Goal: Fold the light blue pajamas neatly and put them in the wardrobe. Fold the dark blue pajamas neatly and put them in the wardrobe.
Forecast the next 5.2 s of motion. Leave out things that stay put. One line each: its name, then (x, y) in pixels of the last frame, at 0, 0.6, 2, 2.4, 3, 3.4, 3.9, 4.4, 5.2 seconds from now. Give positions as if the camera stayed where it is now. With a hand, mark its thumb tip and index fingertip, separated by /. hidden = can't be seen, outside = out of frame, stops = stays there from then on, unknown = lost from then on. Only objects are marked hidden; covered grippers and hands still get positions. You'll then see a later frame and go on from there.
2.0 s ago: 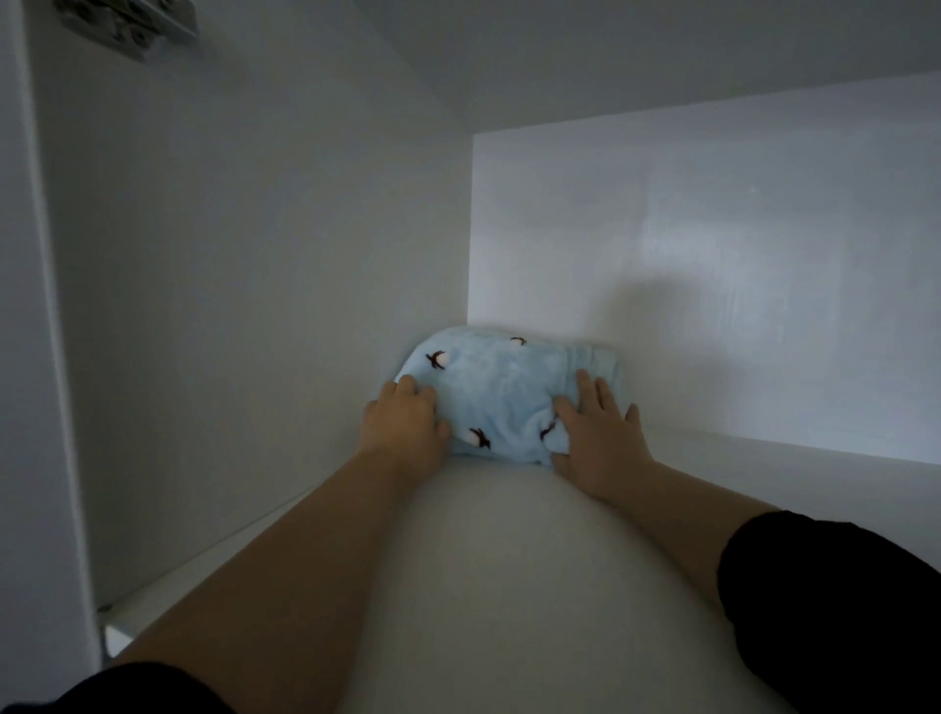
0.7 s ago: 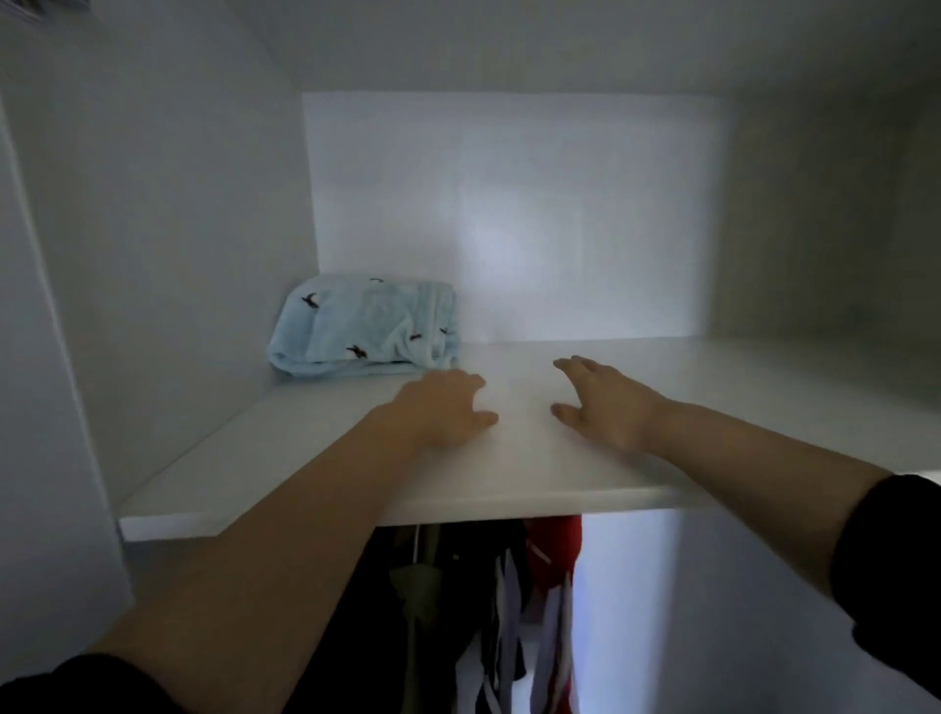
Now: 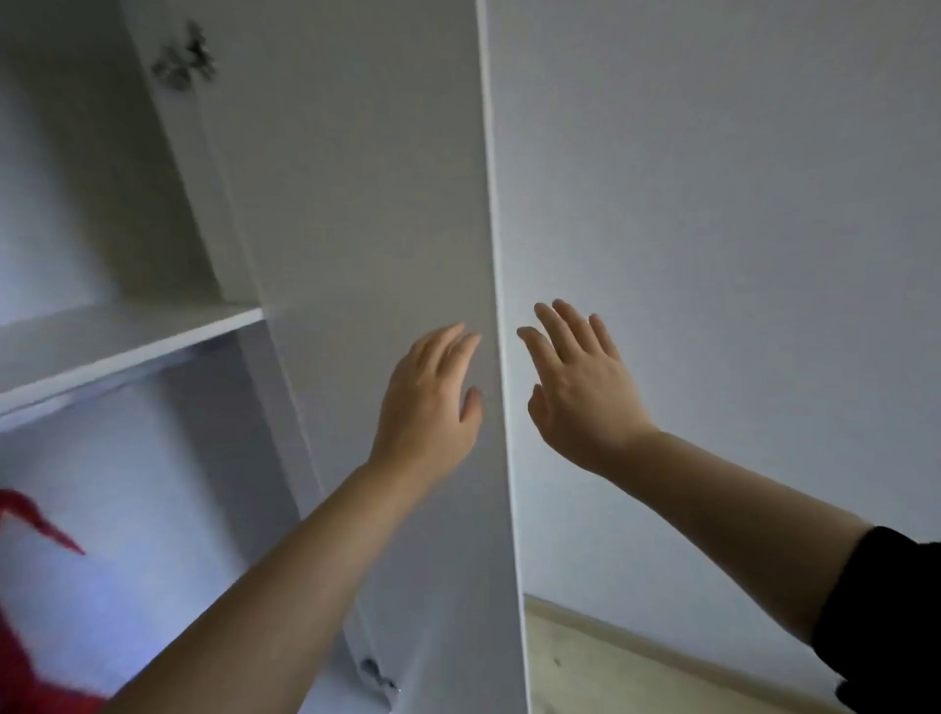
left hand: (463, 397)/(467, 345) outside unknown
right hand: (545, 394)/(531, 335) outside unknown

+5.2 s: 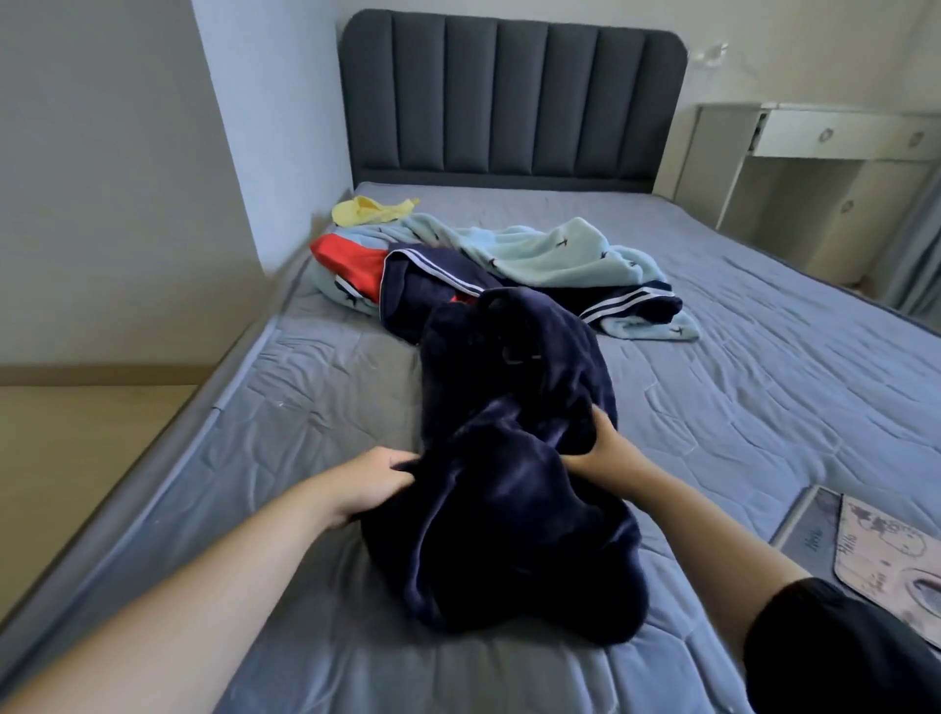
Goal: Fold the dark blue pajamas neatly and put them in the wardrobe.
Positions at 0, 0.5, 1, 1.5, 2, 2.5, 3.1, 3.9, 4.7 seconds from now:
dark blue fleece pajama top: (507, 471) (403, 428) (412, 426) (441, 460) (451, 467) (450, 462) (447, 517) (442, 525) (418, 541)
left hand: (417, 486)/(442, 486) (231, 328)/(172, 265) (400, 515)/(420, 474) (401, 413)/(405, 394) (393, 434)/(400, 439) (366, 430)/(402, 408) (354, 440)/(377, 422) (403, 389)/(398, 388) (340, 366)/(353, 329)
right hand: (540, 456)/(576, 405) (584, 319)/(583, 312) (476, 515)/(457, 444) (558, 411)/(558, 385) (504, 480)/(499, 426) (541, 430)/(543, 426) (522, 479)/(527, 481) (470, 509)/(456, 504) (450, 458)/(463, 441)

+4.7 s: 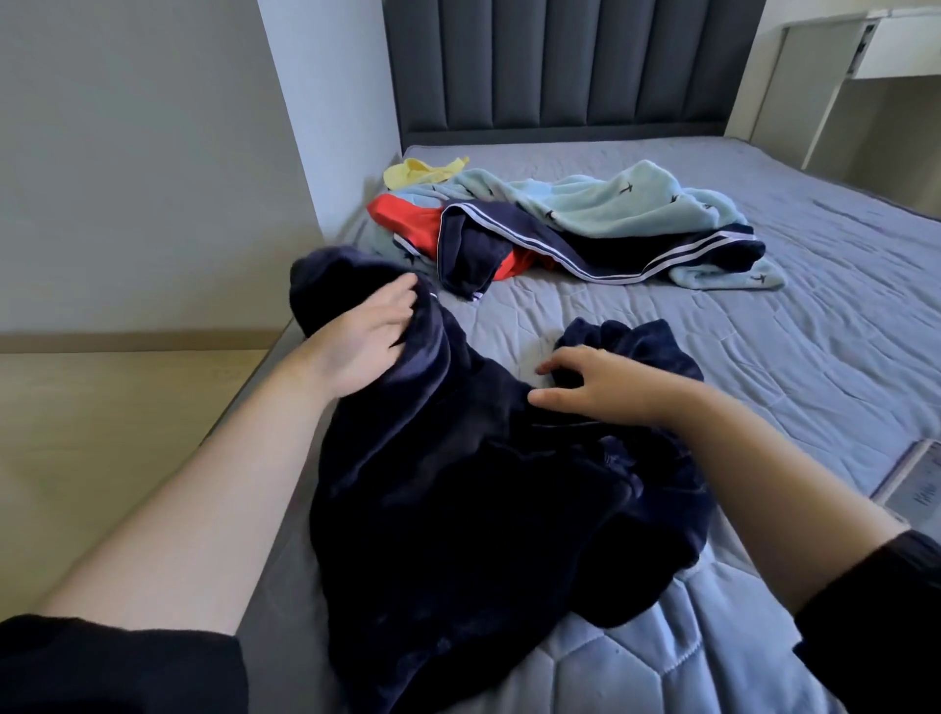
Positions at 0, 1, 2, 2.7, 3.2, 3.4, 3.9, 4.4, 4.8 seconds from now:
dark blue fleece pajama top: (485, 486) (525, 436) outside (686, 66) (573, 390) (569, 367) (553, 392) (534, 354) (550, 378)
left hand: (409, 310)/(420, 275) (517, 358)/(519, 352) outside outside (319, 164)/(319, 152) (357, 132)/(327, 146) (446, 232)/(448, 243) (495, 321)/(478, 290) (477, 393)/(487, 382)
right hand: (522, 398)/(532, 386) (642, 303)/(645, 295) outside outside (800, 211)/(812, 202) (840, 133)/(851, 147) (654, 236)/(642, 244) (551, 301)/(564, 260) (541, 400)/(542, 366)

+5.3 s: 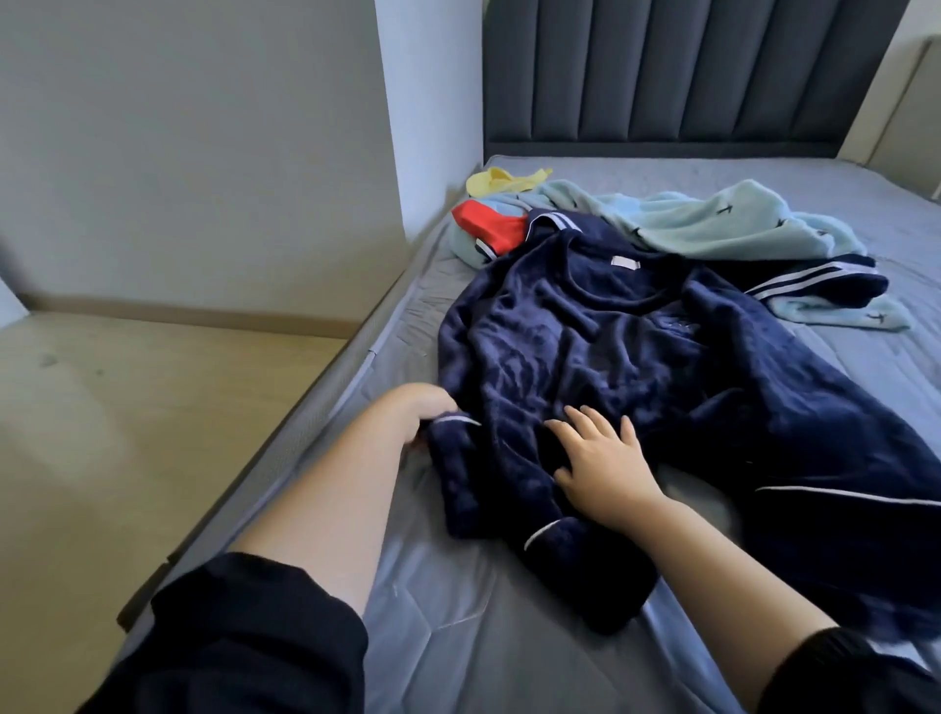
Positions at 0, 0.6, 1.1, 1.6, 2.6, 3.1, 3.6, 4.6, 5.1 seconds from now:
dark blue fleece pajama top: (625, 390) (626, 393) (601, 375) (612, 370) (597, 426) (578, 432) (555, 417) (594, 443) (610, 447)
left hand: (456, 420)/(454, 429) (526, 398)/(500, 422) (442, 351)/(435, 322) (533, 442)/(571, 400) (693, 462)/(674, 478) (793, 587)/(763, 534) (750, 517)/(780, 503) outside/(890, 618) outside/(891, 650)
right hand: (558, 463)/(547, 413) (651, 454)/(647, 453) (750, 453)/(761, 412) (681, 465)/(683, 421) (741, 427)/(798, 407) outside (896, 528)/(804, 476) (907, 542)/(924, 549) outside

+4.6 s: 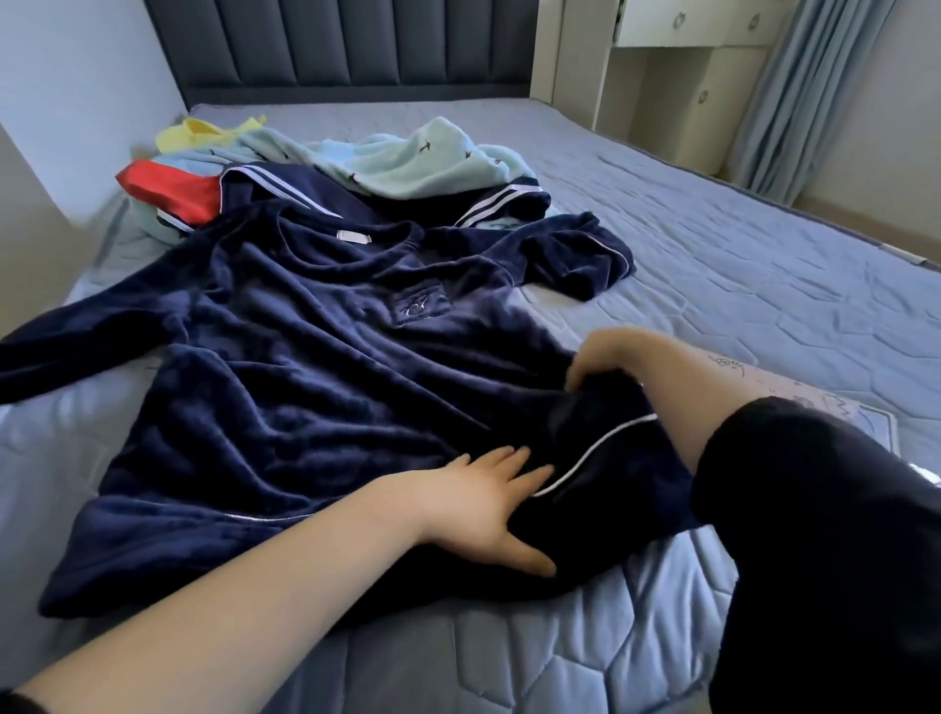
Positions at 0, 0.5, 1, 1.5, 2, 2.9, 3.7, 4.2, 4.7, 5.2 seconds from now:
dark blue fleece pajama top: (368, 397) (387, 395) (398, 400) (424, 393) (402, 390) (397, 401) (392, 418) (392, 418) (376, 393) (378, 386)
left hand: (546, 570)/(550, 455) (518, 551)/(554, 477) (401, 446)/(413, 447) (186, 438)/(201, 466) (97, 576)/(19, 676) (199, 455)/(178, 396) (312, 372)/(305, 336) (399, 326)/(396, 300) (479, 312)/(464, 288) (476, 312)/(471, 283)
right hand: (561, 394)/(573, 395) (595, 355)/(601, 359) (473, 373)/(477, 335) (298, 444)/(311, 399) (180, 465)/(226, 487) (285, 466)/(274, 478) (394, 355)/(407, 330) (488, 300)/(498, 293) (554, 258)/(565, 287) (604, 251)/(616, 257)

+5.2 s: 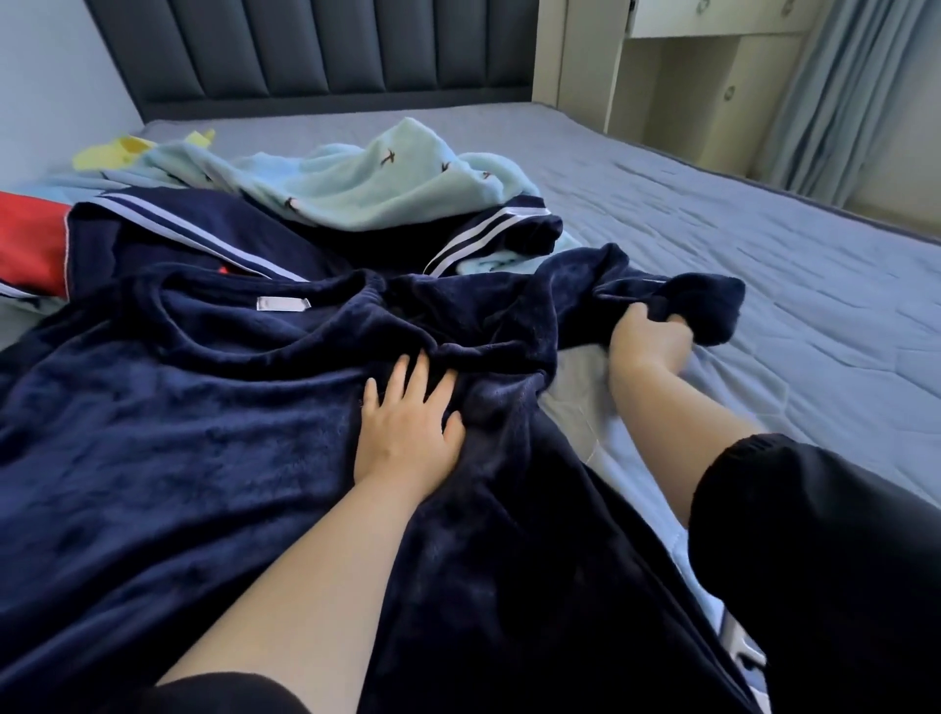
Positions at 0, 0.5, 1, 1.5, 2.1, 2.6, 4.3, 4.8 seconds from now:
dark blue fleece pajama top: (331, 486) (330, 533) (316, 548) (309, 569) (321, 580) (318, 580) (331, 539) (321, 518)
left hand: (453, 408)/(447, 359) (270, 414)/(315, 406) (175, 621)/(193, 583) (3, 577)/outside (104, 600)/(103, 614) outside (237, 478)/(232, 489) (412, 454)/(405, 389)
right hand: (647, 307)/(663, 312) (322, 316)/(291, 266) (363, 486)/(378, 520) (322, 503)/(316, 501) (369, 482)/(352, 501) (335, 452)/(305, 464) (504, 378)/(501, 379) (537, 381)/(546, 401)

